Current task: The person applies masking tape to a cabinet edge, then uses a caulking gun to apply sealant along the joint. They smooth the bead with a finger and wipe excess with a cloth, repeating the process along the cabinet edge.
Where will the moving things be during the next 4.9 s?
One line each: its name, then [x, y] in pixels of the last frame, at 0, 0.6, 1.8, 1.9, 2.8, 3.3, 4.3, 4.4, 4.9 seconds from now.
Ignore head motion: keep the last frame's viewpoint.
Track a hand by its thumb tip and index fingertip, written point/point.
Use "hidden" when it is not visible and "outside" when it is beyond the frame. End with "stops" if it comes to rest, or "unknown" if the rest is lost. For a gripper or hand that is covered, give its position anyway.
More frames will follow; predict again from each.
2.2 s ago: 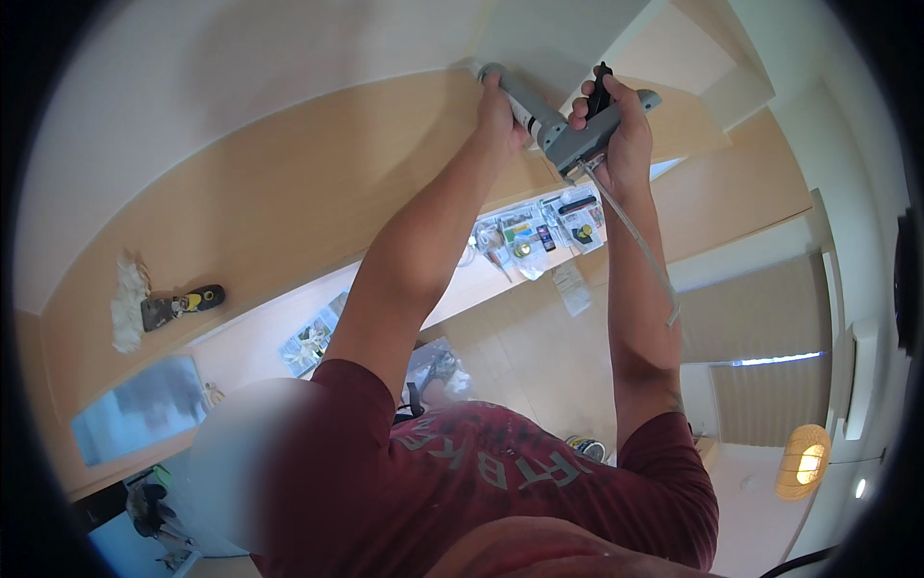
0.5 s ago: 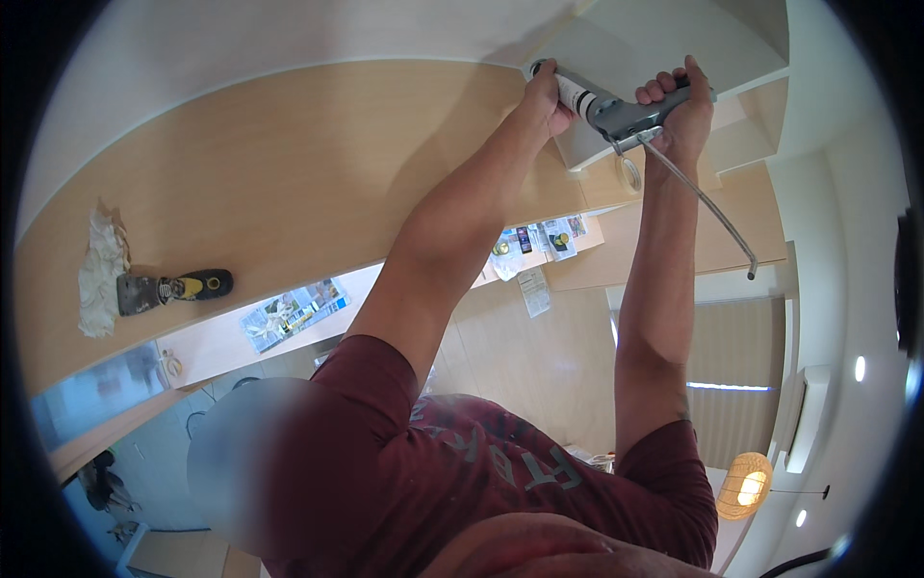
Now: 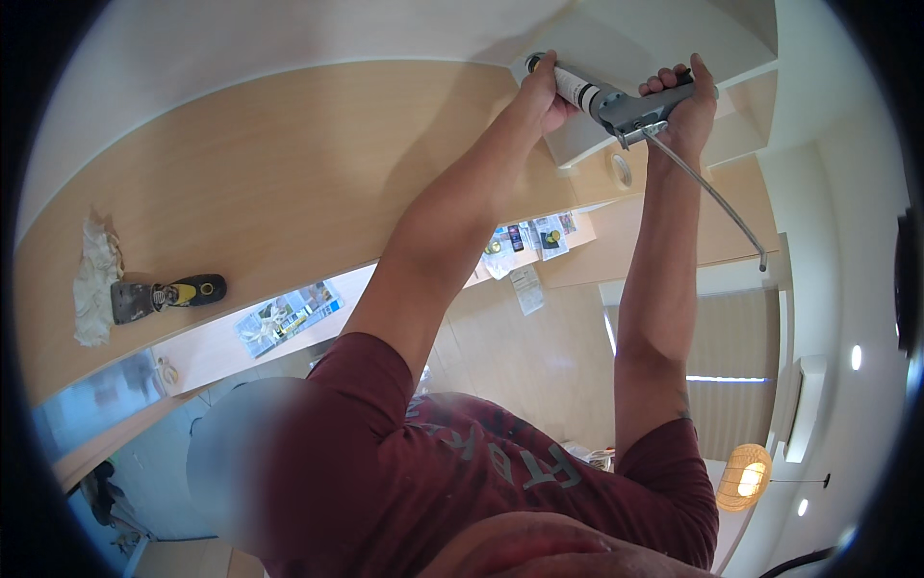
grey caulking gun with sealant tube: [598, 104] [604, 99] [616, 86] [616, 85] [630, 69] [634, 195] [399, 305] [376, 312] [397, 236]
left hand: [550, 51]/[572, 64] [561, 49]/[587, 69] [574, 62]/[607, 87] [576, 63]/[609, 88] [582, 70]/[619, 75] [597, 88]/[622, 116] [274, 196]/[292, 197] [228, 215]/[253, 212] [167, 205]/[184, 201]
right hand: [695, 57]/[683, 71] [702, 53]/[690, 67] [734, 53]/[718, 68] [736, 53]/[720, 67] [760, 54]/[740, 64] [759, 251]/[729, 186] [481, 330]/[459, 295] [467, 331]/[436, 299] [438, 272]/[434, 223]

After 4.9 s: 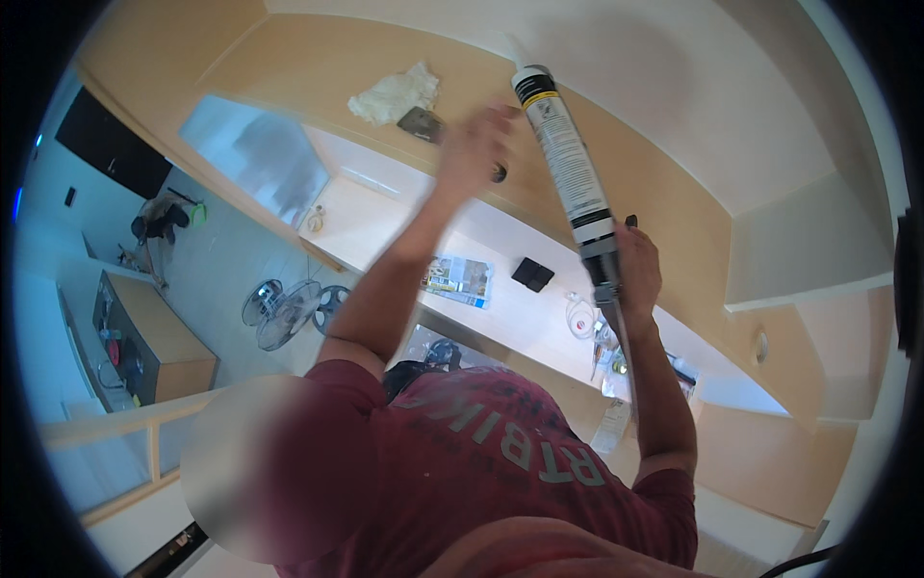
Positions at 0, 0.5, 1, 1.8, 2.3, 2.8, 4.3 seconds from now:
grey caulking gun with sealant tube: [591, 220] [650, 274] [711, 396] [707, 336] [733, 382] [772, 403] [653, 365]
crumpled off-white wiping wad: [394, 95] [420, 65] [646, 176] [634, 205] [630, 204] [608, 176] [580, 193]
left hand: [488, 105]/[488, 114] [398, 37]/[389, 37] [654, 129]/[655, 119] [610, 222]/[620, 195] [595, 206]/[609, 186] [575, 182]/[582, 157] [538, 224]/[545, 225]
right hand: [594, 262]/[615, 223] [658, 320]/[649, 301] [698, 438]/[683, 411] [718, 365]/[698, 373] [747, 415]/[726, 419] [750, 411]/[772, 412] [657, 397]/[668, 373]

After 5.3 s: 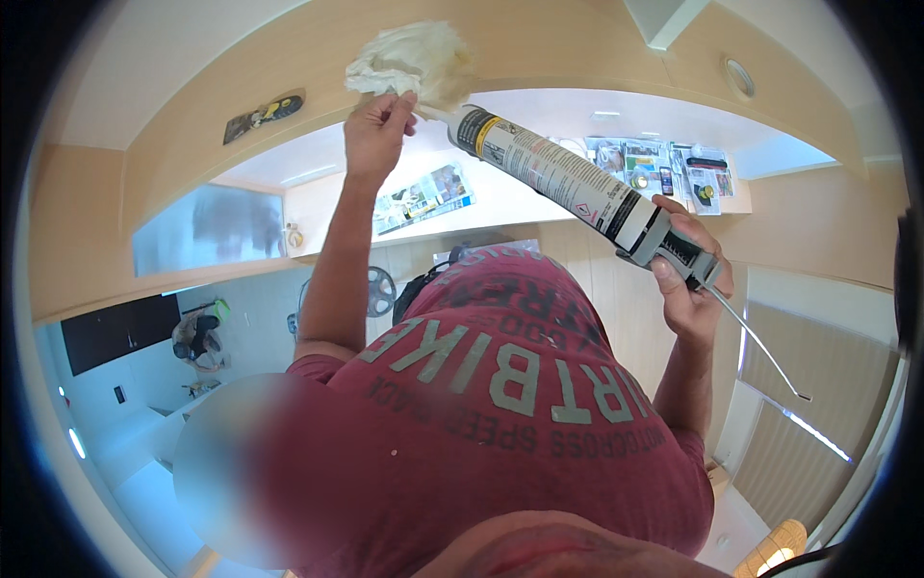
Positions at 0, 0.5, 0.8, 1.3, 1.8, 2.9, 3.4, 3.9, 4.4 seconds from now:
grey caulking gun with sealant tube: [614, 212] [811, 260] [798, 119] [777, 81] [786, 93] stops
crumpled off-white wiping wad: [410, 66] [352, 54] [349, 42] [343, 61] [376, 50] stops
left hand: [410, 96]/[410, 117] [315, 73]/[305, 69] [312, 51]/[290, 53] [323, 53]/[304, 52] [369, 26]/[329, 3] unknown
right hand: [648, 264]/[667, 217] [808, 295]/[822, 284] [777, 134]/[794, 116] [768, 107]/[772, 82] [752, 74]/[757, 59] [691, 52]/[690, 47] stops

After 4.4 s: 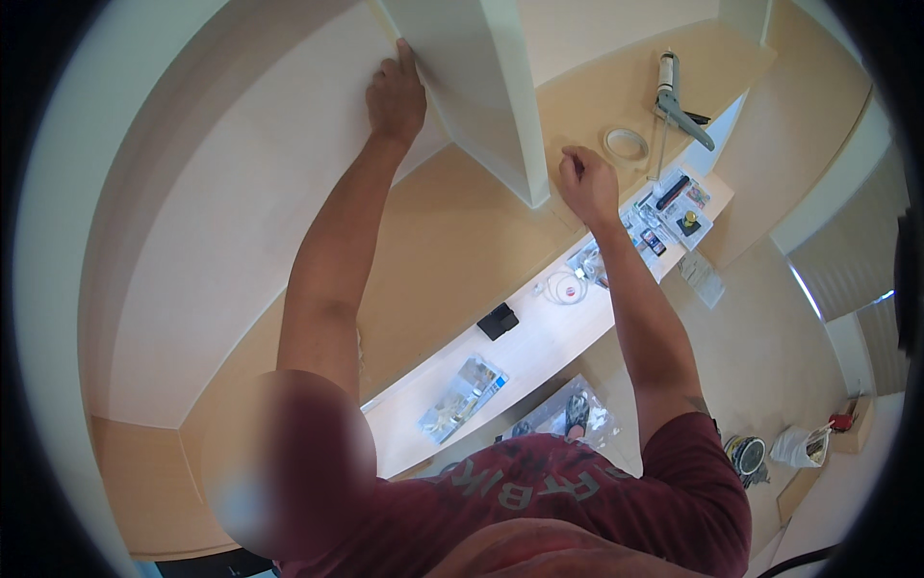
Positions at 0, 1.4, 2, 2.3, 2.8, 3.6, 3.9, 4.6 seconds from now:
left hand: [410, 82]/[398, 44] [326, 376]/[317, 344] [355, 396]/[336, 374] [346, 406]/[332, 387] [434, 201]/[441, 207] [436, 141]/[438, 143] [432, 136]/[437, 137] [427, 125]/[424, 126]
right hand: [568, 158]/[567, 154] [568, 163]/[561, 152] [352, 340]/[349, 333] [356, 335]/[353, 330] [598, 155]/[593, 143] [580, 166]/[574, 158] stops

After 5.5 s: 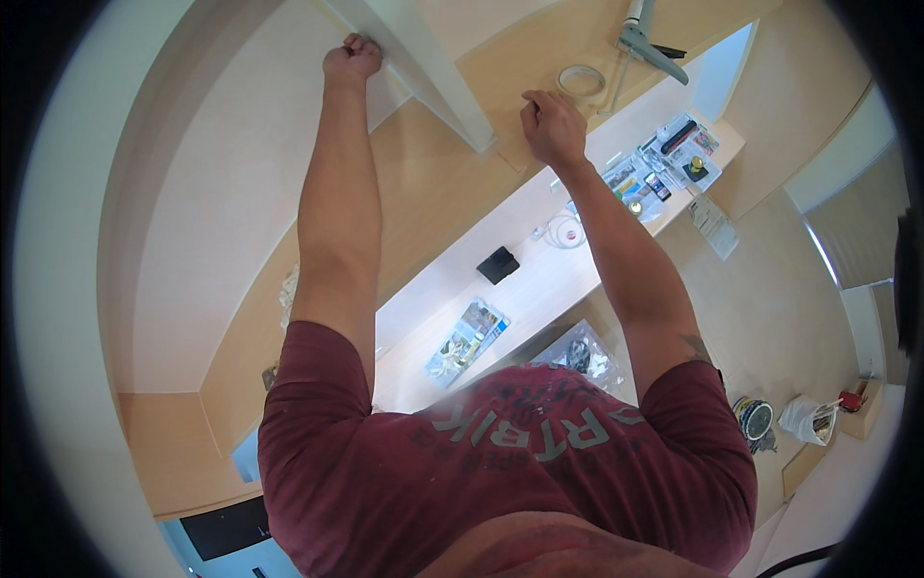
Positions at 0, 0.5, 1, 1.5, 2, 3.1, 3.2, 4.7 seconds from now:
left hand: [349, 44]/[347, 40] [268, 143]/[280, 110] [306, 325]/[300, 300] [321, 332]/[313, 309] [324, 349]/[321, 326] [300, 355]/[275, 348] [300, 356]/[275, 348] [309, 338]/[293, 328]
right hand: [532, 103]/[528, 96] [534, 101]/[532, 92] [352, 262]/[338, 255] [336, 271]/[332, 267] [343, 266]/[340, 262] outside outside [349, 286]/[325, 266]

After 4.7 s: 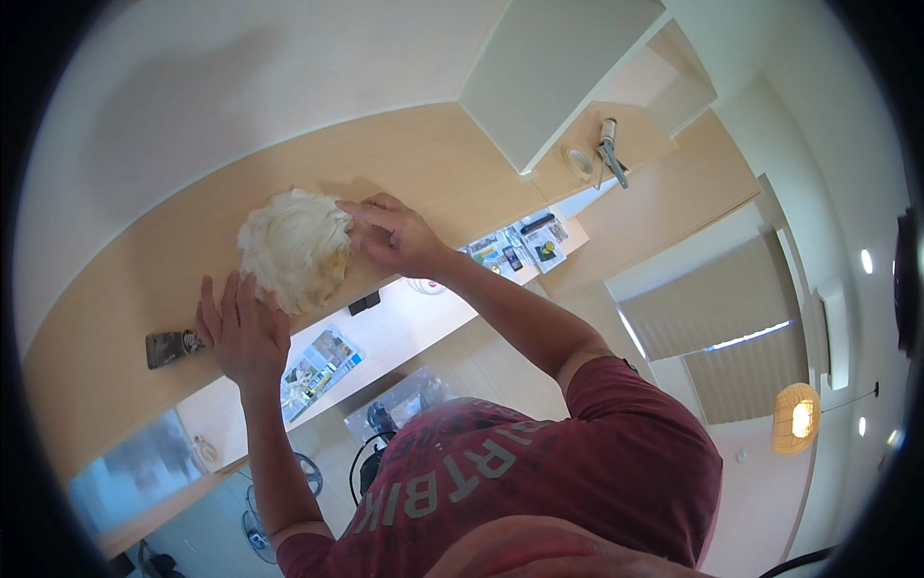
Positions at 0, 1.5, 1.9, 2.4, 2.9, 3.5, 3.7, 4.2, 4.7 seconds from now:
left hand: [264, 299]/[245, 277] [254, 302]/[242, 284] [248, 309]/[236, 290] [242, 311]/[232, 290] [242, 311]/[232, 290] [245, 303]/[234, 282] [240, 313]/[229, 291] [262, 298]/[248, 279] [265, 293]/[250, 279]
right hand: [362, 240]/[343, 205] [434, 106]/[441, 103] [434, 95]/[434, 92] [434, 91]/[433, 87] [437, 68]/[439, 61] outside outside [351, 244]/[331, 216] [388, 235]/[369, 221]

